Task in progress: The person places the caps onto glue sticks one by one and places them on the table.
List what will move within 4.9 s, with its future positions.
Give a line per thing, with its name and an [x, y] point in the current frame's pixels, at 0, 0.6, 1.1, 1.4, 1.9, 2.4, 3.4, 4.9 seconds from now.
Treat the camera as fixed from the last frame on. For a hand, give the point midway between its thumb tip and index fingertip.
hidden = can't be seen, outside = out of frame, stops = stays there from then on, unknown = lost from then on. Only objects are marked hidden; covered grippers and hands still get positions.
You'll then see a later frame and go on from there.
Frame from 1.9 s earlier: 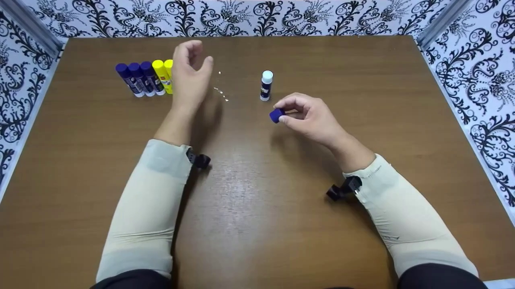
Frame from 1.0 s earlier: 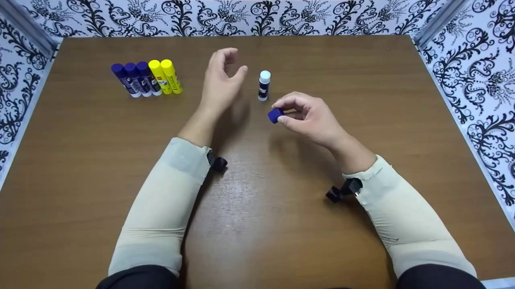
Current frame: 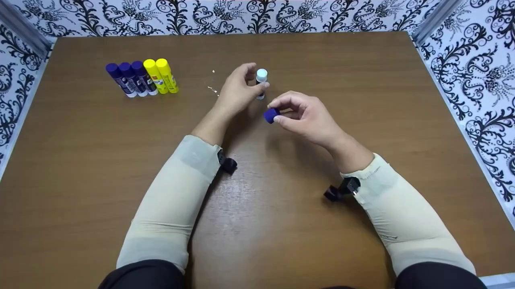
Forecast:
purple and white glue stick body: [262, 83] [262, 84] [261, 84] [261, 85] [260, 84] [260, 81] [244, 90] [250, 106]
left hand: [263, 76] [265, 83] [264, 84] [264, 84] [264, 82] [263, 79] [249, 88] [257, 107]

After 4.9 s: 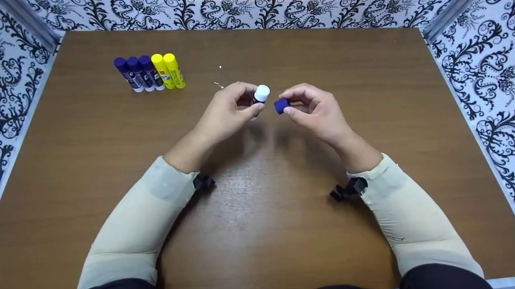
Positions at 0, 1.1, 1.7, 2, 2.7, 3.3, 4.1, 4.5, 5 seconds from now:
left hand: [264, 104] [272, 111] [274, 113] [274, 113] [273, 108] [272, 110] [274, 111] stops

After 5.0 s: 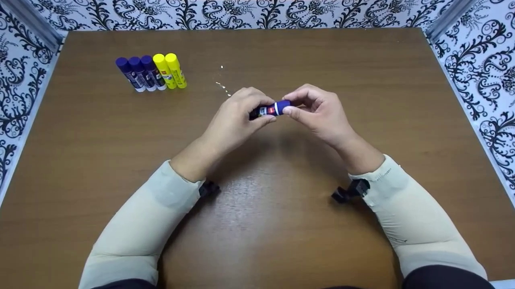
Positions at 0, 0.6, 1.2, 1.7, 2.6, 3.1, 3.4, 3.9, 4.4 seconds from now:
purple and white glue stick body: [264, 111] [267, 111] [267, 112] [266, 112] [245, 98] [213, 79] [189, 70] [146, 62] [113, 61]
purple glue stick cap: [283, 107] [285, 108] [284, 108] [284, 107] [264, 91] [225, 65] [195, 56] [146, 44] [107, 44]
left hand: [278, 114] [280, 112] [280, 113] [279, 113] [258, 97] [222, 76] [195, 67] [151, 54] [115, 54]
right hand: [285, 107] [287, 106] [285, 107] [286, 106] [289, 102] [287, 107] [285, 108] [285, 109] [274, 115]

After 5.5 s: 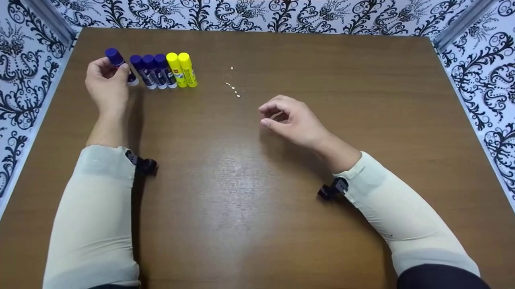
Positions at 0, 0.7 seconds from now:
purple glue stick cap: [114, 56] [124, 62]
left hand: [123, 65] [132, 71]

